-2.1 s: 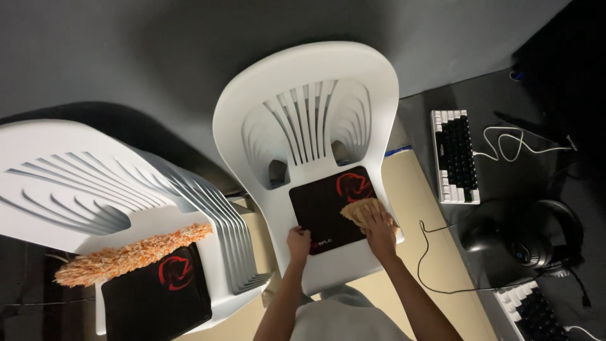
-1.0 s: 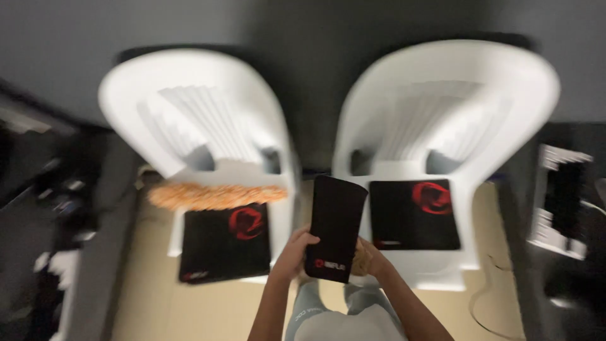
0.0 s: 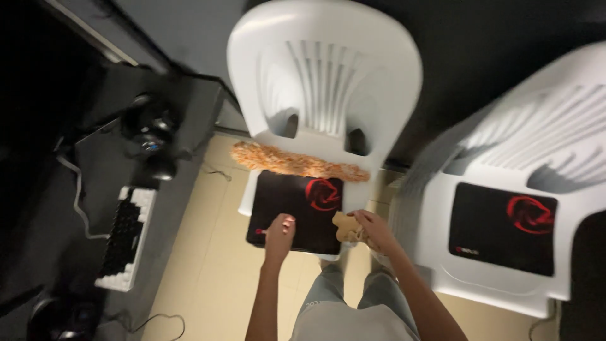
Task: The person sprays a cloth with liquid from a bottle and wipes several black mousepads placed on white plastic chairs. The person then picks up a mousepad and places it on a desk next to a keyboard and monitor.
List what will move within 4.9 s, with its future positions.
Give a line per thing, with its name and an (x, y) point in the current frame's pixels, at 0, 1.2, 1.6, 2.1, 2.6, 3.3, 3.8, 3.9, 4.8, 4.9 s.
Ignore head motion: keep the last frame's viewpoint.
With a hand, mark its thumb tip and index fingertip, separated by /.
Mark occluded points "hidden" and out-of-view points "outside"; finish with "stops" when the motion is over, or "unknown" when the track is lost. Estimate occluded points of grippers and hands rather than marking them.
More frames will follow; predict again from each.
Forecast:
tan cloth: (347, 227) (446, 218) (456, 204) (459, 219) (530, 210) (479, 252) (504, 250) (504, 248) (470, 248) (470, 248)
black mousepad with red logo: (503, 228) (510, 226) (509, 226) (513, 222) (508, 225) (503, 229) (509, 227) (508, 225) (325, 220) (304, 213)
left hand: (291, 220)/(291, 218) (454, 248)/(449, 222) (460, 251)/(458, 222) (462, 248)/(462, 223) (461, 251)/(462, 226) (459, 238)/(444, 235) (476, 239)/(457, 227) (484, 236)/(467, 220) (291, 221)/(297, 211) (265, 220)/(264, 209)
right hand: (357, 214)/(350, 215) (455, 226)/(459, 216) (470, 208)/(473, 199) (461, 225)/(470, 218) (537, 218)/(538, 211) (478, 264)/(492, 259) (508, 252)/(518, 245) (512, 247)/(519, 240) (363, 207)/(362, 196) (342, 202)/(346, 191)

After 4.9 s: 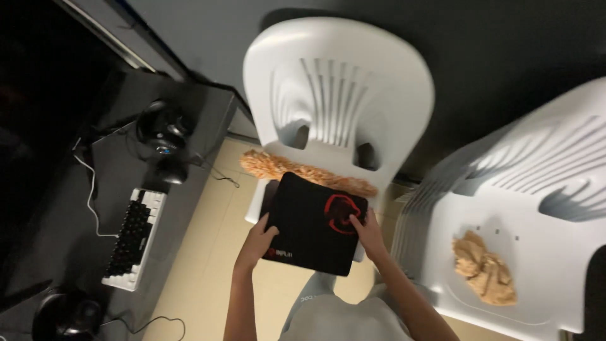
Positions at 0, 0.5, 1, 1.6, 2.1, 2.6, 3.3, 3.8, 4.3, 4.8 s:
black mousepad with red logo: (314, 224) (306, 223) (309, 224) (312, 221) (309, 230) (310, 195) (306, 218) (314, 214) (309, 201) (309, 201)
left hand: (276, 228)/(275, 216) (272, 225)/(260, 212) (279, 214)/(265, 209) (284, 211)/(277, 215) (286, 223)/(277, 213) (277, 206)/(268, 186) (279, 202)/(272, 191) (282, 196)/(276, 192) (268, 219)/(266, 212) (223, 222)/(223, 216)
right hand: (352, 214)/(357, 203) (337, 216)/(351, 215) (333, 219)/(356, 209) (336, 214)/(353, 215) (331, 218)/(334, 222) (338, 212)/(349, 204) (341, 210)/(350, 207) (349, 208)/(358, 204) (303, 215)/(305, 198) (241, 210)/(235, 193)

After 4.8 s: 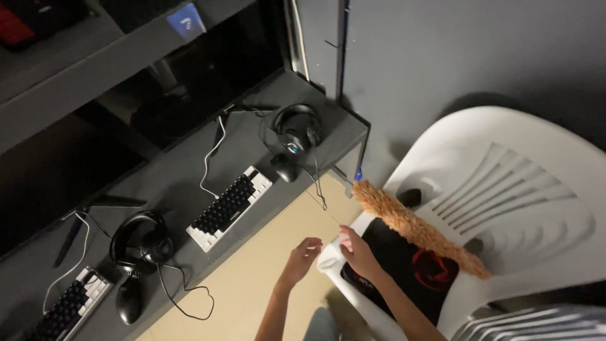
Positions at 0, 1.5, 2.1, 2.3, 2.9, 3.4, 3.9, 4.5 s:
black mousepad with red logo: (402, 272) (402, 272) (402, 272) (402, 272) (402, 272) (402, 272) (388, 288) (392, 286)
black headset: (297, 129) (315, 64) outside outside outside outside hidden hidden
left hand: (318, 248)/(319, 242) (309, 114)/(282, 71) outside outside outside (314, 108)/(317, 89) (360, 255)/(358, 245) (364, 268)/(359, 262)
right hand: (340, 246)/(341, 227) (323, 108)/(348, 80) outside outside outside (314, 108)/(306, 77) (398, 257)/(401, 246) (424, 305)/(442, 305)

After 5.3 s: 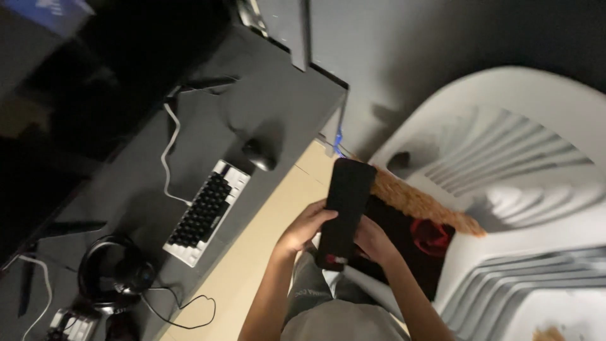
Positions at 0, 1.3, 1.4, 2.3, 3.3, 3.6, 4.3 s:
black mousepad with red logo: (345, 213) (275, 100) (274, 98) (279, 98) (278, 104) (269, 119) (264, 126)
black computer mouse: (259, 154) (259, 154) (259, 154) (259, 148) (256, 142) (268, 143) (269, 126)
left hand: (333, 214)/(342, 207) (277, 145)/(274, 143) (275, 143)/(267, 139) (278, 169)/(266, 140) (278, 161)/(259, 134) (290, 162)/(271, 135) (280, 131)/(256, 115)
right hand: (353, 220)/(344, 221) (307, 125)/(309, 115) (302, 123)/(301, 126) (294, 136)/(307, 117) (323, 106)/(324, 105) (296, 159)/(295, 159) (305, 144)/(304, 153)

